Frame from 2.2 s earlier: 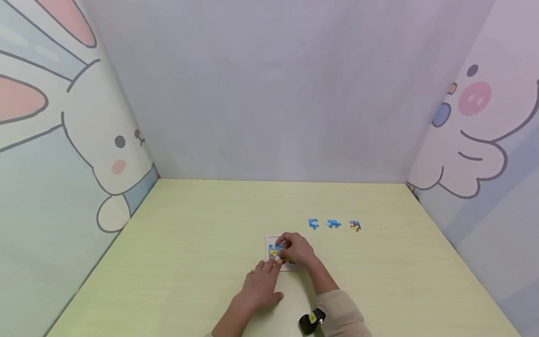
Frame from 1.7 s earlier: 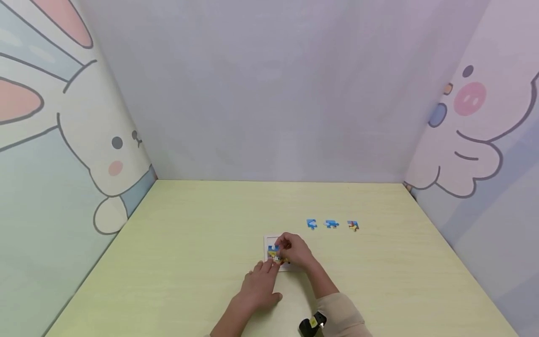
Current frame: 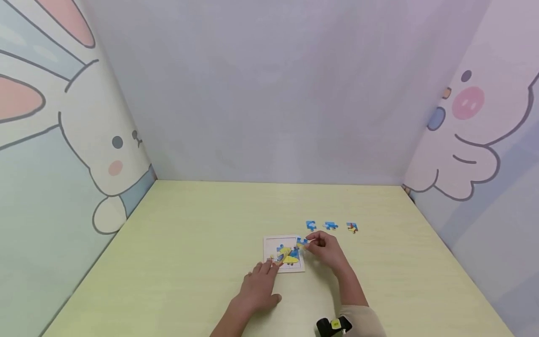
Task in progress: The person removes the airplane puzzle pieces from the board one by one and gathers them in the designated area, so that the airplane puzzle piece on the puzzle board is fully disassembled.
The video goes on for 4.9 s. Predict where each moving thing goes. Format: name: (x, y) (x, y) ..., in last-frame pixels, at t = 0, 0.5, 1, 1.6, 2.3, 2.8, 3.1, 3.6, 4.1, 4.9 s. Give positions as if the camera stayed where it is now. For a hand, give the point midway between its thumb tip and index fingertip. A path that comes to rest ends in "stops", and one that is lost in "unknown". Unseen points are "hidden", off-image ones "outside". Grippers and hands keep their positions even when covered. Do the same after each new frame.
blue and yellow edge puzzle piece: (302, 243) (314, 242) stops
left hand: (279, 285) (280, 286) (279, 285) (280, 283) (285, 278) (292, 285) (292, 287) stops
right hand: (308, 247) (323, 244) (321, 243) (323, 242) (318, 240) (309, 240) (299, 243) (288, 243) (284, 245) (282, 251)

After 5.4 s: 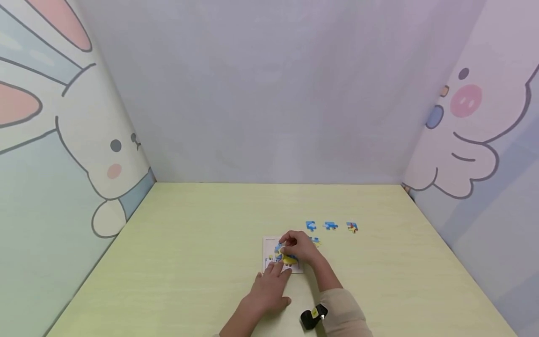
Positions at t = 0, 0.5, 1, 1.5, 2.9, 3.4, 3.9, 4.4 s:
mostly yellow puzzle piece with blue tabs: (281, 251) (280, 250) (284, 243) (287, 244) (334, 238) stops
right hand: (281, 250) (279, 250) (283, 241) (287, 242) (338, 235) (340, 240) stops

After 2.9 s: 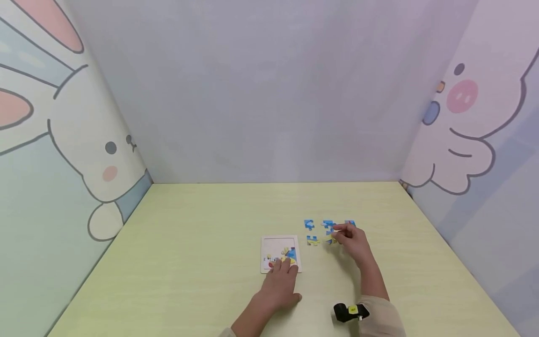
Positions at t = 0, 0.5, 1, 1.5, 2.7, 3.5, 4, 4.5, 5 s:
right hand: (336, 234) (338, 238) (338, 238) (336, 240) (301, 248) (295, 257) (295, 255) (298, 250) (303, 248)

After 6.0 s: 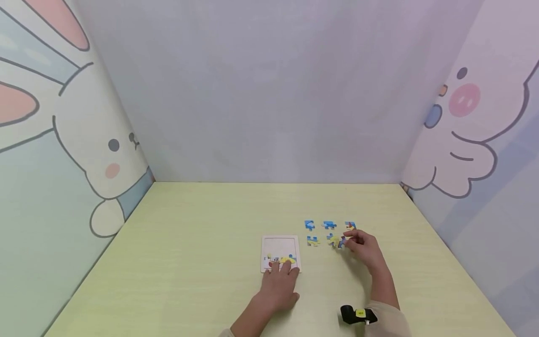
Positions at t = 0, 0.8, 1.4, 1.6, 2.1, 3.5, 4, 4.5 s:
yellow, blue and red edge puzzle piece: (340, 242) (356, 239) (355, 241) (355, 241) hidden (355, 241) stops
left hand: (299, 287) (299, 287) (299, 287) (298, 288) (293, 287) (288, 292) stops
right hand: (347, 241) (366, 241) (363, 240) (361, 240) (349, 235) (281, 248) (272, 256) (270, 259)

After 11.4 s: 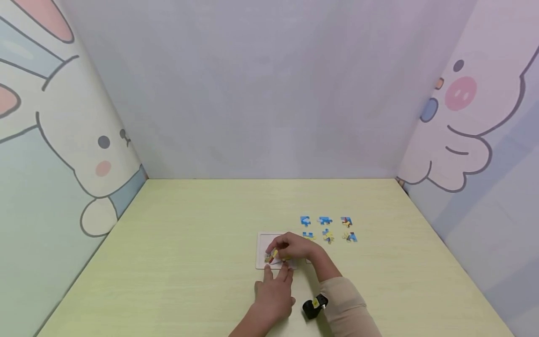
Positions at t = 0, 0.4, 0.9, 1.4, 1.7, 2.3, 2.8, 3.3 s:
white, yellow and red edge puzzle piece: (272, 256) (272, 255) (275, 250) (290, 252) (301, 252) (325, 251) (332, 255) (332, 256)
right hand: (271, 259) (274, 255) (279, 252) (294, 253) (306, 252) (331, 251) (340, 255) (339, 255)

